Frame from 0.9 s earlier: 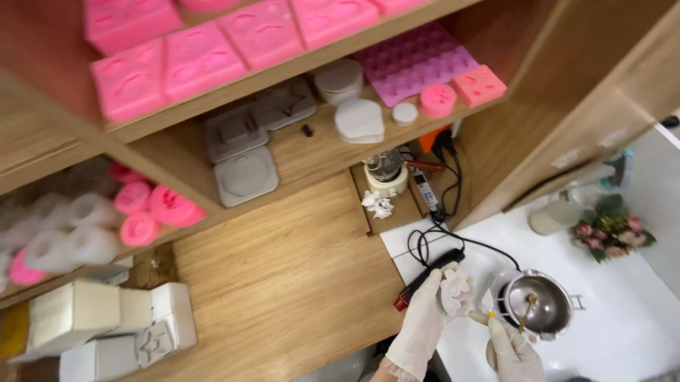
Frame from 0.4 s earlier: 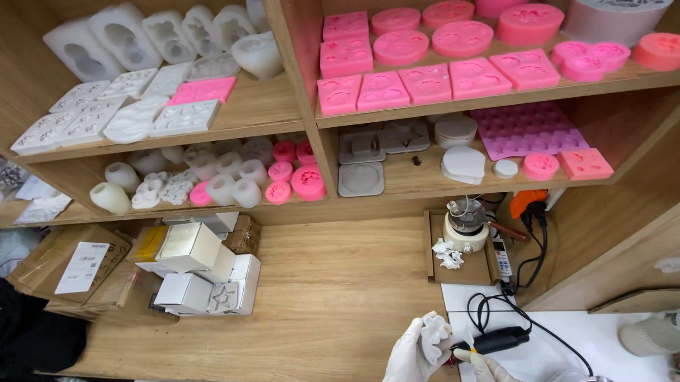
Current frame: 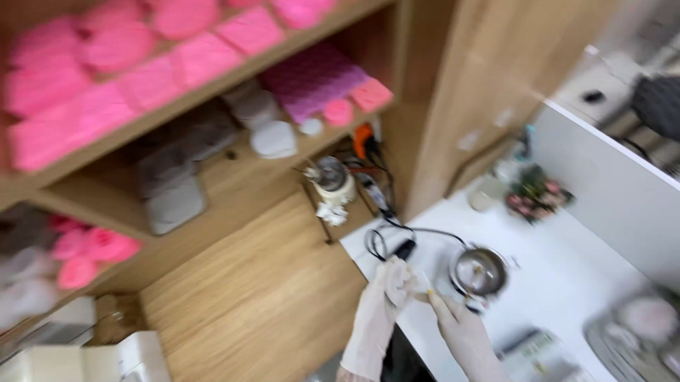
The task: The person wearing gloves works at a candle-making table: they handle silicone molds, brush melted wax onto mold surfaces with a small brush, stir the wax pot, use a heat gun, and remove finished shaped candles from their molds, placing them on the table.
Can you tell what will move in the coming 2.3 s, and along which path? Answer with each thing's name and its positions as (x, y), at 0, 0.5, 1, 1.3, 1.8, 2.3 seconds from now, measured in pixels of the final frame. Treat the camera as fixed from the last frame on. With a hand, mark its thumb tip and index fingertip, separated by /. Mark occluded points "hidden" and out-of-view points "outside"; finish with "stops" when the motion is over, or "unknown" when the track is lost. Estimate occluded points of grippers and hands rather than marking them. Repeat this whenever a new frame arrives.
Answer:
small white silicone mold: (397, 281) (503, 282) (511, 294) (504, 290) (500, 290) (496, 287)
small yellow-handled brush: (430, 291) (527, 323) (529, 317) (521, 314) (517, 308) (510, 304)
left hand: (384, 266)/(399, 264) (493, 266)/(505, 261) (509, 274)/(520, 272) (502, 275)/(510, 277) (496, 271)/(503, 271) (491, 270)/(495, 264)
right hand: (435, 301)/(431, 298) (529, 335)/(533, 332) (529, 329)/(531, 322) (521, 325)/(524, 319) (518, 318)/(521, 317) (511, 312)/(513, 311)

